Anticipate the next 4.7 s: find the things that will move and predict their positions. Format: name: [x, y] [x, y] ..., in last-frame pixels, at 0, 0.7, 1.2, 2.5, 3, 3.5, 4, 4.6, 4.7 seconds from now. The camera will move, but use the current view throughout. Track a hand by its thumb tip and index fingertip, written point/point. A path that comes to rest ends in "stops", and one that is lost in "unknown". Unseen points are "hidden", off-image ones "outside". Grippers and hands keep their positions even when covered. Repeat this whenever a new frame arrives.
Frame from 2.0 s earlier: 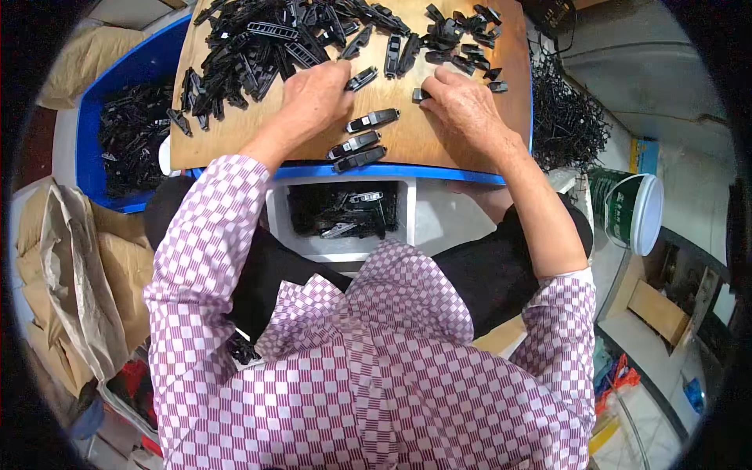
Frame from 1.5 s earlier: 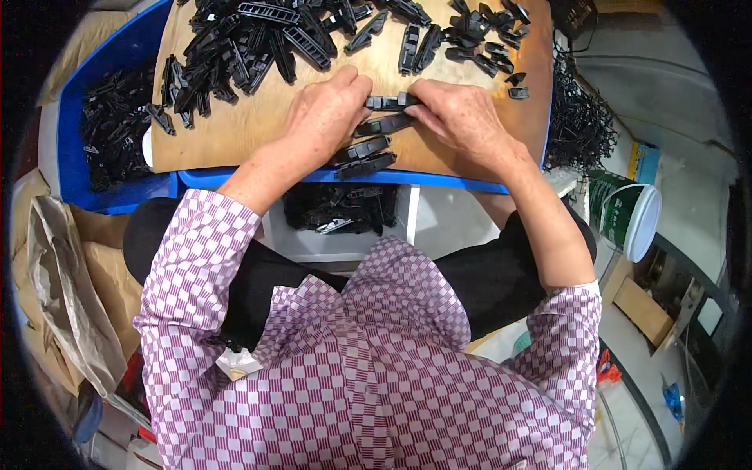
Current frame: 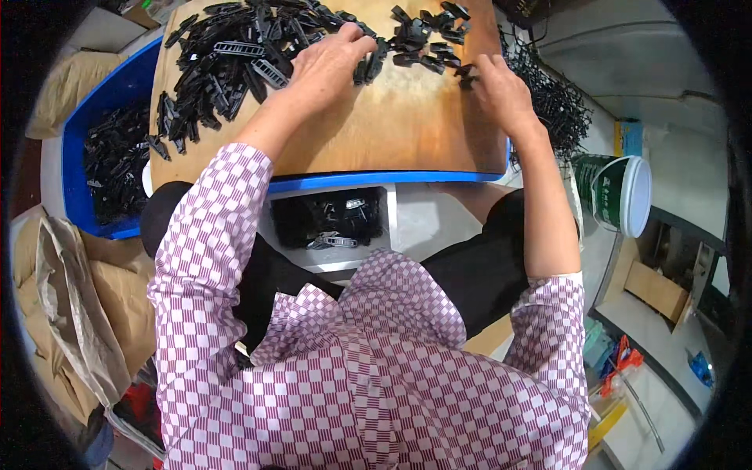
black plastic clip: [362, 66] [336, 115] [335, 116] [337, 126] [340, 138] stops
black plastic clip: [376, 59] [376, 59] [376, 59] [376, 59] [359, 83] [343, 106] [347, 113] stops
small black plastic cap: [466, 73] [384, 105] [361, 112] hidden hidden hidden hidden hidden hidden
small black plastic cap: hidden hidden hidden hidden hidden [392, 90] [373, 92] [382, 92] [384, 90]
left hand: [352, 66]/[364, 49] [323, 120]/[321, 107] [320, 121]/[318, 109] [325, 138]/[322, 128] [379, 74]/[373, 60] [322, 112]/[322, 97] [324, 118]/[323, 106] stops
right hand: [468, 79]/[471, 66] [392, 111]/[394, 99] [370, 120]/[366, 105] [353, 135]/[362, 124] [416, 67]/[420, 55] [395, 97]/[398, 85] [393, 87]/[402, 84] [379, 94]/[390, 80] [382, 95]/[393, 84]

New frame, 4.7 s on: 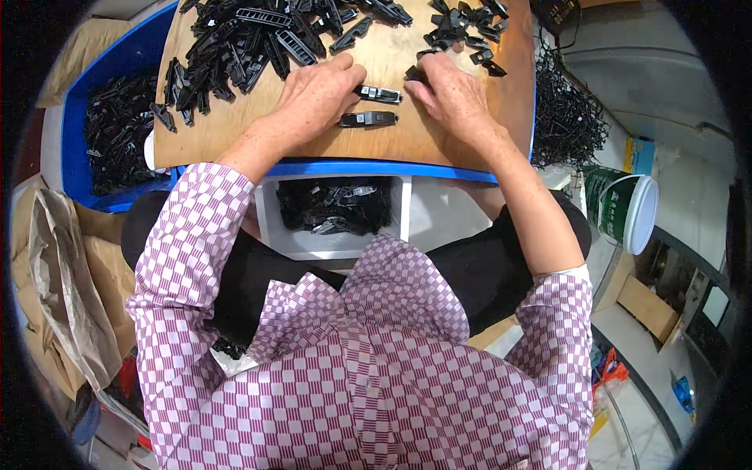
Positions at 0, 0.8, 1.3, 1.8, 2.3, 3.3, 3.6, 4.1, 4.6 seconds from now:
black plastic clip: hidden hidden hidden [393, 55] [396, 76] [393, 76] [392, 80] [404, 123] [404, 123]
black plastic clip: [350, 34] [350, 34] [350, 34] [350, 34] [350, 34] [350, 34] [350, 34] [394, 67] [378, 82]
small black plastic cap: [415, 75] [379, 97] hidden hidden hidden hidden hidden hidden hidden
small black plastic cap: [428, 57] [428, 57] [424, 65] [422, 73] [416, 73] [412, 83] hidden hidden hidden
small black plastic cap: hidden hidden hidden hidden hidden hidden hidden [451, 71] [430, 83]
left hand: [352, 96]/[350, 84] [356, 102]/[351, 92] [362, 49]/[365, 31] [364, 67]/[377, 48] [374, 75]/[378, 63] [380, 87]/[377, 75] [374, 86]/[369, 75] [361, 90]/[369, 74] [353, 101]/[357, 86]
right hand: [412, 81]/[424, 70] [379, 106]/[391, 95] [424, 65]/[412, 48] [428, 82]/[434, 68] [417, 80]/[425, 70] [409, 97]/[423, 89] [402, 92]/[413, 82] [456, 87]/[463, 76] [422, 90]/[437, 78]

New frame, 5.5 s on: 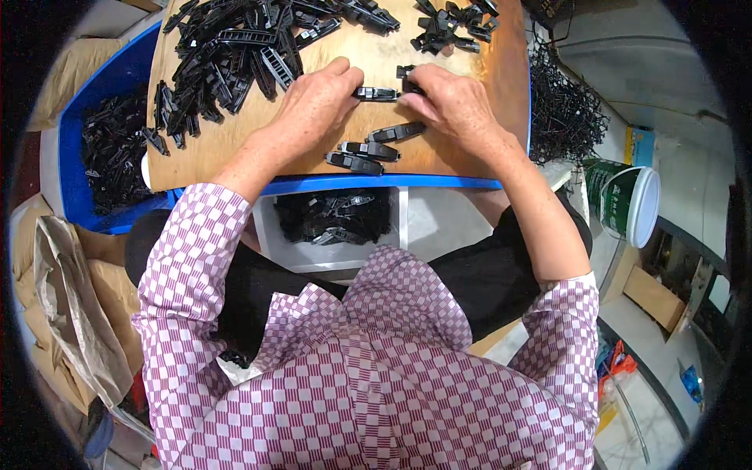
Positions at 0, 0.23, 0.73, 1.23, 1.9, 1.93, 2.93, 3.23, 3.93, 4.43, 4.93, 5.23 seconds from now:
black plastic clip: hidden hidden hidden hidden hidden hidden [307, 59] [307, 59] [307, 59] [315, 49] [361, 83] [361, 108]
small black plastic cap: hidden hidden hidden hidden hidden hidden hidden hidden hidden [414, 75] [404, 84] [407, 97]
left hand: [351, 99]/[349, 87] [356, 100]/[354, 89] [359, 105]/[356, 95] [359, 105]/[357, 96] [287, 77]/[290, 60] [290, 77]/[293, 61] [328, 126]/[321, 114] [325, 126]/[325, 113] [330, 117]/[313, 104] [317, 58]/[302, 46] [345, 91]/[344, 83] [346, 112]/[350, 97]
right hand: [405, 101]/[419, 88] [395, 104]/[411, 90] [403, 110]/[418, 98] [380, 111]/[397, 98] [392, 95]/[389, 75] [399, 87]/[396, 70] [390, 115]/[401, 103] [375, 123]/[381, 108] [377, 98]/[382, 85] [417, 82]/[424, 65] [400, 98]/[411, 79] [397, 109]/[410, 88]

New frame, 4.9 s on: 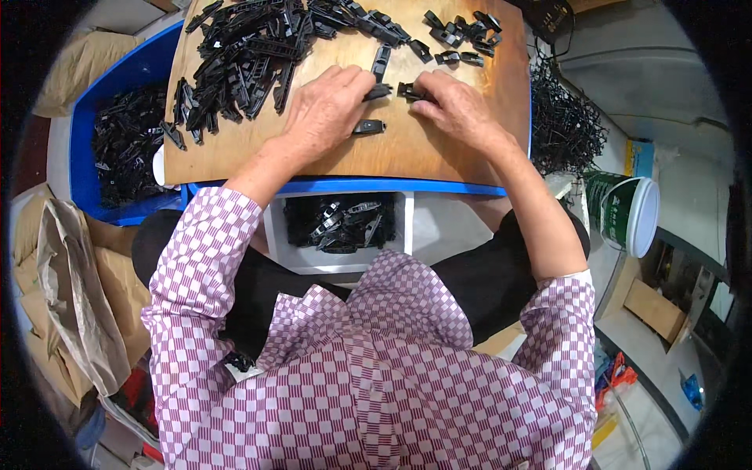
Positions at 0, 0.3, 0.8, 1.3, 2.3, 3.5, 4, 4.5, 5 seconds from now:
black plastic clip: [376, 92] [375, 115] [373, 115] [373, 115] [366, 162] stops
black plastic clip: [381, 61] [381, 61] [381, 61] [381, 61] [379, 91] [378, 145] stops
black plastic clip: hidden hidden hidden hidden hidden [387, 31] [387, 103] [380, 113] [385, 114]
small black plastic cap: [415, 95] [418, 108] [407, 108] [393, 118] hidden hidden hidden hidden hidden
small black plastic cap: [419, 51] [419, 51] [419, 51] [419, 51] [419, 51] [414, 45] [412, 81] [420, 95] [409, 116]
left hand: [360, 99]/[360, 91] [360, 119]/[365, 105] [352, 119]/[348, 110] [355, 121]/[352, 113] [357, 100]/[354, 89] [369, 50]/[371, 39] [364, 103]/[368, 95] [356, 117]/[353, 107] [361, 118]/[359, 111]
right hand: [411, 108]/[422, 90] [408, 119]/[421, 98] [403, 119]/[418, 107] [389, 130]/[403, 118] [411, 101]/[414, 90] [408, 60]/[415, 47] [412, 91]/[409, 73] [425, 103]/[428, 89] [416, 130]/[423, 121]

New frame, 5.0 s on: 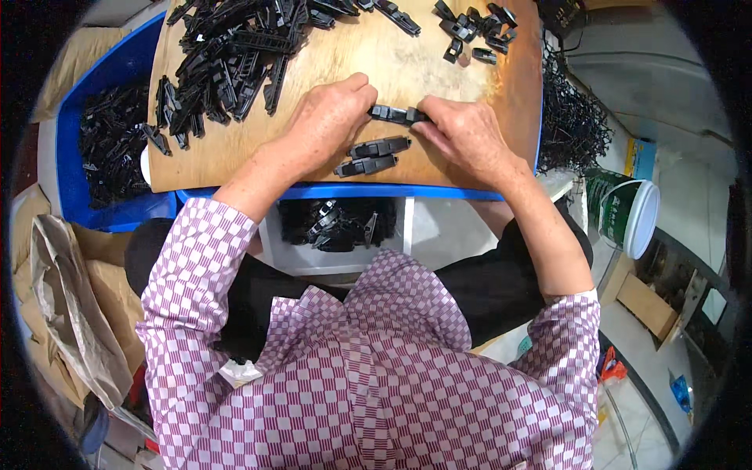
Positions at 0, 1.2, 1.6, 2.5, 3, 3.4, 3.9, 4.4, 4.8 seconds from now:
black plastic clip: [397, 16] [397, 16] [405, 49] [379, 84] [384, 86] [382, 87] [381, 128] stops
black plastic clip: hidden outside outside outside outside outside [385, 47] [400, 101] [397, 99]
small black plastic cap: [454, 51] [454, 51] [443, 61] [422, 82] [402, 90] hidden hidden hidden hidden
small black plastic cap: [484, 55] [484, 55] [484, 55] [484, 55] [484, 55] [484, 55] [463, 66] [440, 79] [421, 99]
left hand: [364, 114]/[362, 107] [362, 117]/[364, 107] [385, 46]/[386, 36] [347, 82]/[345, 73] [362, 87]/[357, 80] [353, 84]/[353, 75] [382, 36]/[386, 25] [375, 98]/[373, 84] [375, 99]/[373, 90]
right hand: [422, 128]/[430, 118] [400, 124]/[408, 111] [432, 65]/[442, 57] [423, 92]/[426, 76] [407, 103]/[416, 94] [394, 82]/[406, 75] [454, 62]/[454, 48] [438, 82]/[443, 71] [425, 110]/[435, 101]

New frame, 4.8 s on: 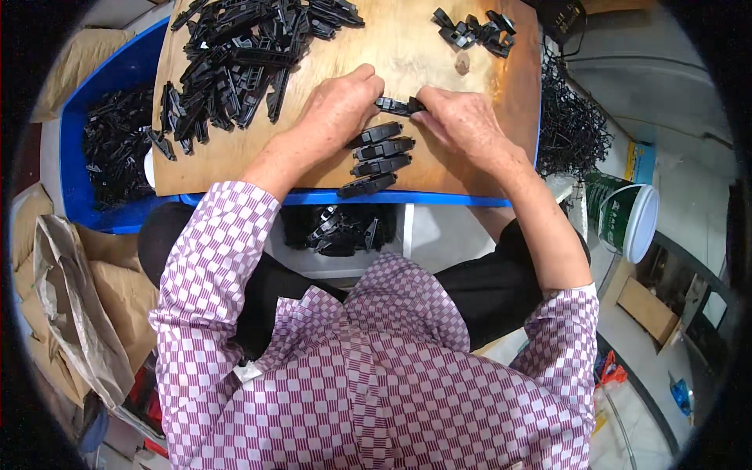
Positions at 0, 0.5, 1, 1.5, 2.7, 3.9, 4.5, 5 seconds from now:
black plastic clip: [392, 106] [393, 107] [381, 117] hidden hidden hidden hidden hidden
black plastic clip: hidden hidden hidden hidden hidden [318, 107] [368, 132] [358, 139]
small black plastic cap: hidden hidden hidden hidden hidden [410, 81] [402, 94] [405, 117]
pile of black plastic parts: [235, 61] [235, 61] [235, 61] [235, 61] [245, 49] [253, 68] stops
left hand: [371, 106]/[370, 97] [371, 107]/[373, 99] [360, 106]/[368, 96] [305, 149]/[307, 133] [231, 85]/[212, 71] [318, 115]/[299, 108] [353, 152]/[354, 141] [332, 151]/[328, 140]
right hand: [420, 117]/[430, 108] [422, 121]/[434, 114] [397, 114]/[395, 100] [351, 198]/[345, 185] [302, 21]/[312, 4] [430, 78]/[428, 66] [399, 105]/[405, 93] [412, 126]/[417, 115]

